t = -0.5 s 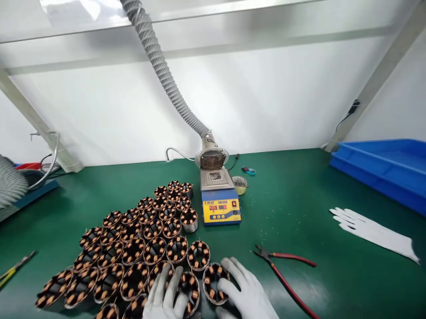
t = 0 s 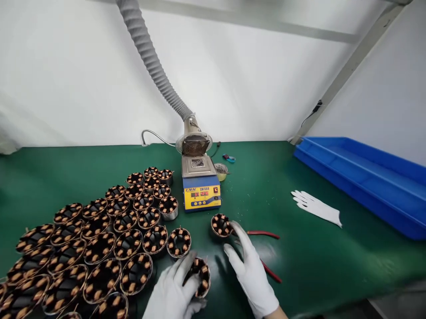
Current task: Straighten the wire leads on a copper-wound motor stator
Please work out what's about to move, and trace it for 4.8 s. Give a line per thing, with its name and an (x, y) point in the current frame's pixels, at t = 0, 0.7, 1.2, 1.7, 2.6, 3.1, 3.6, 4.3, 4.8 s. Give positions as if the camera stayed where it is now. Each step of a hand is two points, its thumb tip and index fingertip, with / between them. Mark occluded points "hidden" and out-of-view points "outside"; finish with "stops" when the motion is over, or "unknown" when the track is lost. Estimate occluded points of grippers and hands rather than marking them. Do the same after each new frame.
copper-wound motor stator: (197, 277) (214, 273) (242, 302) (224, 293) (234, 286) (238, 291) (242, 293) (230, 297) (230, 295)
left hand: (191, 290)/(196, 278) (216, 287)/(218, 268) outside/(244, 295) (215, 257)/(220, 254) (213, 241)/(215, 245) (235, 308)/(226, 263) (234, 295)/(232, 270) (230, 247)/(229, 254) (233, 248)/(232, 251)
right hand: (228, 242)/(229, 222) (221, 250)/(226, 252) unknown

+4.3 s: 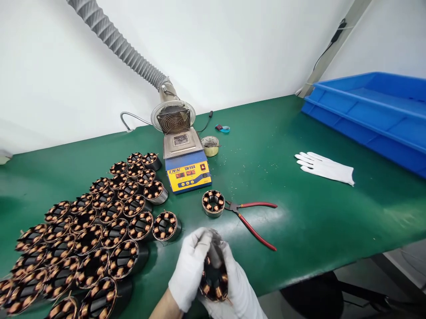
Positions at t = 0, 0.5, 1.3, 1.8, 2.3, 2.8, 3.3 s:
copper-wound motor stator: (214, 275) (215, 272) (214, 267) (212, 266) (211, 269) stops
left hand: (211, 229)/(214, 233) (216, 227)/(218, 230) (192, 229)/(196, 224) (207, 244)/(203, 241) (209, 231)/(207, 233) (204, 246)/(204, 253) (205, 240)/(203, 240)
right hand: (202, 288)/(223, 246) (205, 282)/(226, 237) (203, 282)/(221, 229) (205, 280)/(221, 225) (205, 287)/(219, 227) (207, 286)/(210, 245) (207, 287)/(208, 230)

